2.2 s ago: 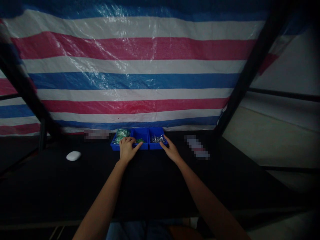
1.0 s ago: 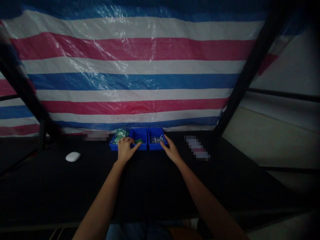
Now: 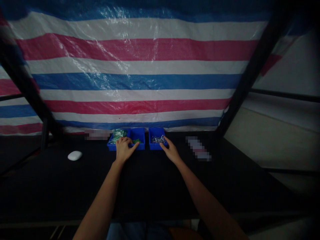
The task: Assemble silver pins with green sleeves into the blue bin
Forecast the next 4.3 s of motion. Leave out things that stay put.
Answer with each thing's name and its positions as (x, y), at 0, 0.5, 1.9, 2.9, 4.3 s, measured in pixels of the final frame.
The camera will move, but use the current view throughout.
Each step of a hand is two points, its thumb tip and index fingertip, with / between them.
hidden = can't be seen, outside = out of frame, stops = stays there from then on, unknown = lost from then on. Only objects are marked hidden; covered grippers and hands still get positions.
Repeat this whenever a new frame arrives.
pile of silver pins: (158, 140) (156, 140) (156, 141) (156, 144) (157, 149)
left hand: (139, 144)/(134, 146) (139, 142)/(137, 140) (149, 146)/(147, 144) (147, 150)/(146, 145) (151, 151)/(150, 149)
right hand: (161, 144)/(163, 136) (159, 144)/(161, 136) (164, 147)/(165, 142) (156, 150)/(160, 134) (154, 155)/(165, 136)

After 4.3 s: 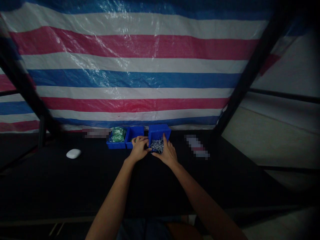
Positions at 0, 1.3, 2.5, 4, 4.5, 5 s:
blue plastic bin: (159, 137) (162, 141) (165, 142) (173, 133) (164, 138) (152, 135)
pile of silver pins: (157, 147) (157, 156) (161, 164) stops
left hand: (151, 150)/(149, 147) (151, 152)/(148, 150) (150, 144)/(152, 144) (170, 159)/(171, 155) (168, 157)/(167, 156) (164, 152)/(162, 152)
right hand: (154, 153)/(164, 134) (158, 158)/(162, 148) (169, 150)/(166, 148) (181, 138)/(177, 137) (171, 139)/(169, 140) (158, 137)/(158, 134)

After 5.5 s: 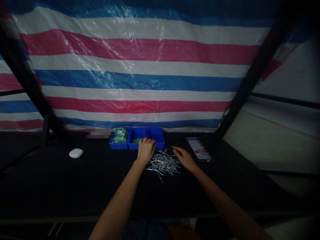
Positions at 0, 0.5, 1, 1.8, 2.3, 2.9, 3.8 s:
silver pin: hidden hidden (149, 161) (151, 134) (156, 144) (151, 140) (154, 142)
silver pin: hidden hidden (174, 158) (164, 140) (159, 143) stops
left hand: (157, 145)/(157, 143) (157, 145)/(157, 143) (146, 165)/(147, 163) (152, 137)/(151, 140) (158, 145)/(158, 145) (149, 139)/(153, 139) (155, 142)/(154, 148)
right hand: (174, 150)/(171, 147) (165, 155)/(162, 152) (178, 160)/(175, 159) (165, 140)/(168, 146) (159, 144)/(157, 144) (159, 145)/(158, 146) (160, 144)/(157, 143)

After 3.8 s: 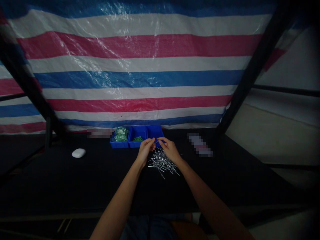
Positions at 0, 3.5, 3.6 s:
silver pin: (158, 139) (167, 151) (166, 151)
right hand: (160, 141)/(157, 141) (168, 150)/(167, 152) (168, 151)/(168, 152)

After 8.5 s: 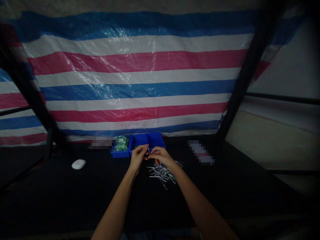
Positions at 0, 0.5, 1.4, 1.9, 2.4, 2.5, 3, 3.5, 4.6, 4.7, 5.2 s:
silver pin: hidden hidden hidden (159, 143) (159, 146) (159, 146) (160, 146) (156, 147) (153, 150) (152, 150) hidden
left hand: (148, 148)/(149, 146) (149, 149)/(149, 148) (149, 149)/(150, 146) (156, 158)/(157, 156) (157, 161)/(158, 160) (156, 161)/(157, 161) (157, 160)/(156, 161) (152, 150)/(153, 150) (154, 152)/(154, 153) (153, 151)/(153, 151) (152, 151)/(153, 149)
right hand: (150, 156)/(151, 154) (155, 149)/(155, 148) (152, 154)/(152, 153) (159, 147)/(158, 146) (160, 144)/(159, 144) (160, 144)/(160, 144) (161, 144)/(160, 145) (157, 147)/(155, 149) (154, 149)/(154, 151) (154, 151)/(153, 151) (151, 154)/(151, 154)

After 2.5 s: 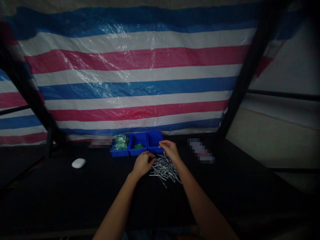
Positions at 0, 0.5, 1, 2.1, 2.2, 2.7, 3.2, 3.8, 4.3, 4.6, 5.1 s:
silver pin: (159, 145) (160, 145) (156, 146) (153, 149) (152, 149) hidden hidden (153, 147) stops
left hand: (156, 160)/(157, 159) (156, 159)/(156, 160) (151, 149)/(152, 148) (154, 151)/(154, 151) (153, 150)/(153, 150) (152, 150)/(152, 148) (152, 149)/(153, 149) (154, 151)/(154, 153) (154, 151)/(154, 152) (151, 149)/(151, 151) (151, 150)/(152, 151)
right hand: (160, 143)/(159, 143) (160, 142)/(160, 143) (156, 145)/(155, 148) (154, 148)/(153, 150) (153, 149)/(153, 150) (151, 153)/(151, 153) (151, 153)/(151, 152) (156, 148)/(153, 145) (156, 146)/(155, 144) (154, 149)/(154, 147) (157, 147)/(157, 145)

